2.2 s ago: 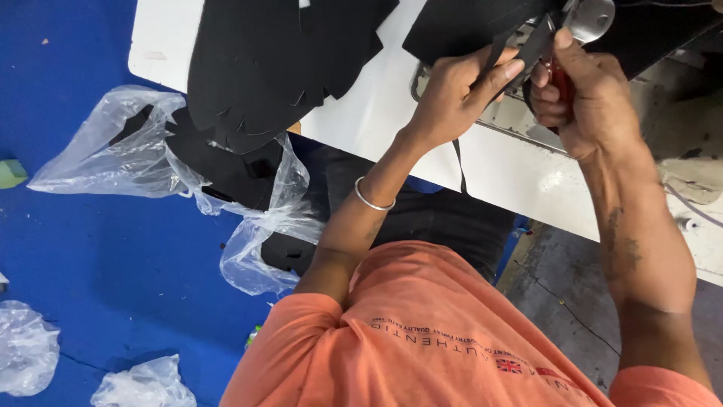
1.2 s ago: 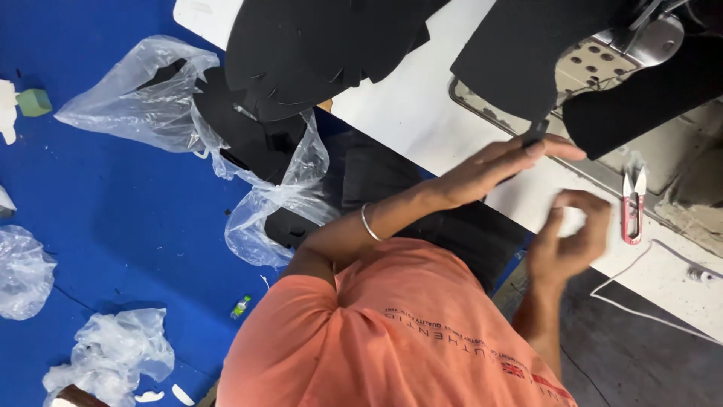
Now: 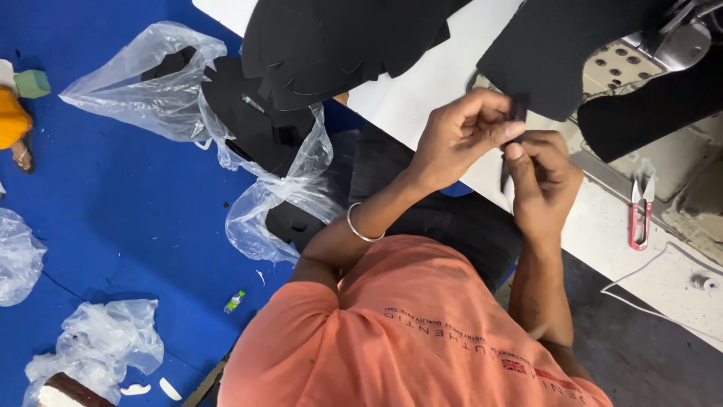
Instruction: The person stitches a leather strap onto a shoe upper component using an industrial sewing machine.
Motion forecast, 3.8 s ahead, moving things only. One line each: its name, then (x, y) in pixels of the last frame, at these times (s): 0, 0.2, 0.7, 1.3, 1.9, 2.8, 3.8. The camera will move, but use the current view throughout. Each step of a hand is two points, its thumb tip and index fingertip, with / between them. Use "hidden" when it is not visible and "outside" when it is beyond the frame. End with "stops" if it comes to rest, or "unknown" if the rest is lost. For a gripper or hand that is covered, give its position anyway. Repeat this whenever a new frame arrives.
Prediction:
narrow black leather strap: (513, 141) (507, 162) (523, 164) (526, 175) (533, 195) (531, 185) (531, 178)
left hand: (516, 131)/(515, 117) (523, 138)/(522, 132) (528, 142)/(536, 127) (532, 160)/(536, 157) (529, 184)/(532, 173) (527, 178)/(526, 178) (540, 166)/(547, 154)
right hand: (510, 148)/(510, 150) (524, 150)/(527, 146) (547, 149)/(543, 148) (543, 163)/(544, 163) (545, 176)/(545, 176) (540, 180)/(541, 175) (538, 184)/(526, 190)

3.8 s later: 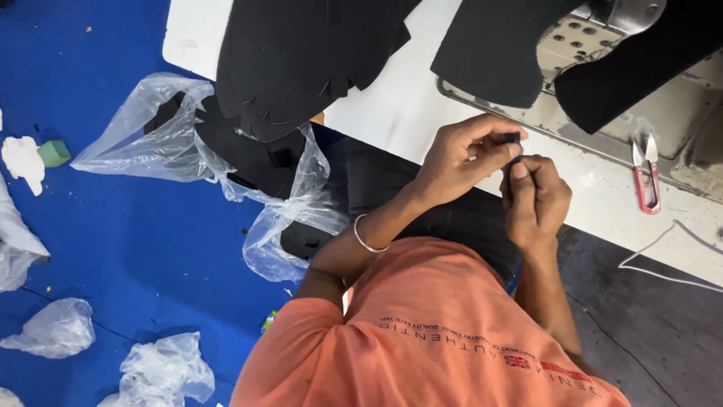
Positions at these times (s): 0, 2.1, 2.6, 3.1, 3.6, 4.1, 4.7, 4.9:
narrow black leather strap: (512, 161) (607, 299) (505, 197) (526, 194) (503, 200) (518, 180) (508, 198) (500, 202)
black U-shaped shoe upper: (311, 43) (311, 43) (311, 43) (333, 39) (464, 131) (468, 126) (483, 158) (474, 159)
left hand: (516, 148)/(522, 134) (518, 404)/(538, 385) (392, 43)/(398, 28) (310, 1)/(298, 2) (472, 186)/(471, 169) (459, 163)/(429, 124) (508, 172)/(507, 155) (511, 177)/(506, 160)

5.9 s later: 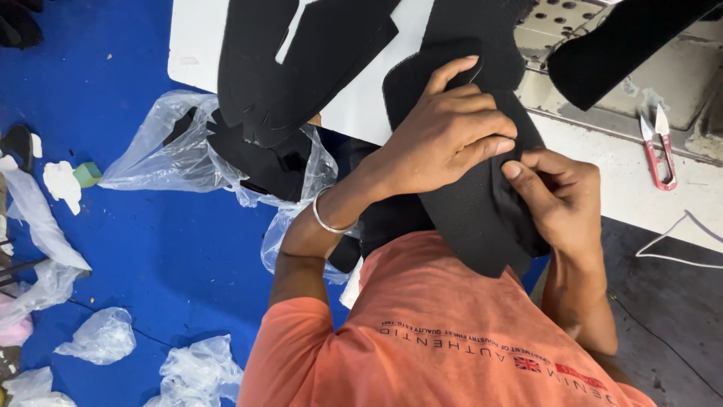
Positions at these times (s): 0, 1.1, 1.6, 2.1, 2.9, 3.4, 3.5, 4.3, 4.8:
narrow black leather strap: (511, 199) (506, 175) (513, 61) (500, 46) (516, 51) (516, 46) (519, 43) (525, 33) (523, 41)
black U-shaped shoe upper: (472, 158) (475, 149) (499, 86) (481, 75) (486, 69) (478, 65) (477, 65) (479, 60) (488, 47)
left hand: (512, 145)/(511, 138) (503, 140)/(516, 127) (530, 26)/(534, 7) outside outside unknown
right hand: (512, 166)/(508, 174) (520, 151)/(522, 149) (541, 40)/(541, 52) (532, 29)/(529, 54) (544, 14)/(536, 36) (535, 15)/(529, 31) (539, 13)/(532, 32) (549, 2)/(536, 33) (547, 3)/(536, 31)

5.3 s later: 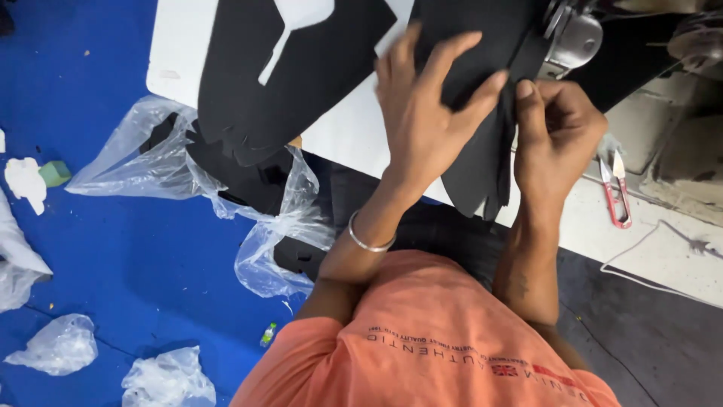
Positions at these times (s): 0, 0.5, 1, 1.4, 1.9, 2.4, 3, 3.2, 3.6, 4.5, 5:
narrow black leather strap: (505, 124) (509, 187) (509, 187) (509, 187) (509, 187) (504, 185) (499, 135) (499, 135) (489, 140) (483, 145) (483, 192)
black U-shaped shoe upper: (480, 74) (494, 86) (517, 46) (513, 15) (556, 101) (515, 73) (518, 78) (515, 88) (510, 92) (508, 68) (529, 76)
left hand: (508, 80)/(471, 32) (530, 74)/outside (537, 81)/outside (529, 82)/outside (514, 101)/(435, 18) (485, 117)/(483, 79) (499, 101)/(503, 73) (506, 103)/(498, 74) (505, 106)/(489, 70) (525, 71)/(471, 11) (523, 80)/(515, 52)

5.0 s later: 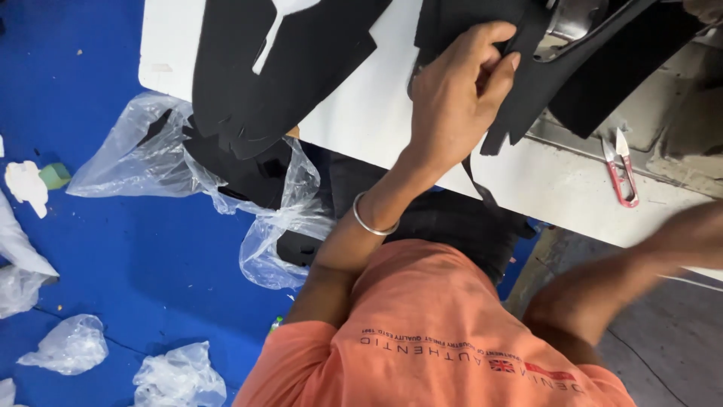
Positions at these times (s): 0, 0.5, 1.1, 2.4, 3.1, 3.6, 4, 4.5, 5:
narrow black leather strap: (474, 170) (481, 192) (507, 119) (541, 88) (562, 65) (565, 82) (556, 95) stops
black U-shaped shoe upper: (522, 51) (526, 44) (527, 60) (572, 66) (578, 59) (586, 58) (586, 64) (583, 66) (576, 75)
left hand: (517, 55)/(507, 26) (512, 69)/(507, 57) (504, 71)/(510, 28) (526, 60)/(544, 22) (535, 55)/(548, 13) (532, 78)/(547, 22) (537, 78)/(549, 19) (528, 71)/(546, 14) (518, 79)/(541, 21)

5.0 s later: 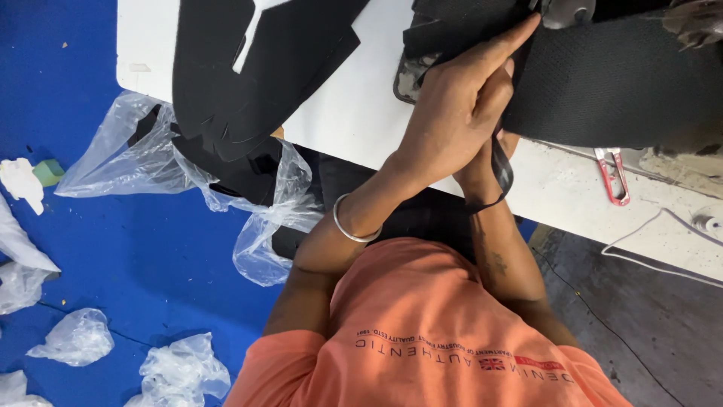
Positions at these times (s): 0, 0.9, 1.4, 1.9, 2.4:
narrow black leather strap: (500, 158) (494, 152) (504, 147) (501, 144) (500, 151)
black U-shaped shoe upper: (571, 74) (572, 70) (561, 82) (545, 75) (536, 82)
left hand: (508, 80)/(530, 18) (501, 70)/(530, 13) (517, 61)/(530, 15) (509, 62)/(528, 11) (518, 55)/(532, 11)
right hand: (472, 103)/(469, 91) (495, 101)/(496, 84) (425, 112)/(442, 85) (602, 66)/(631, 36) (556, 57)/(579, 67)

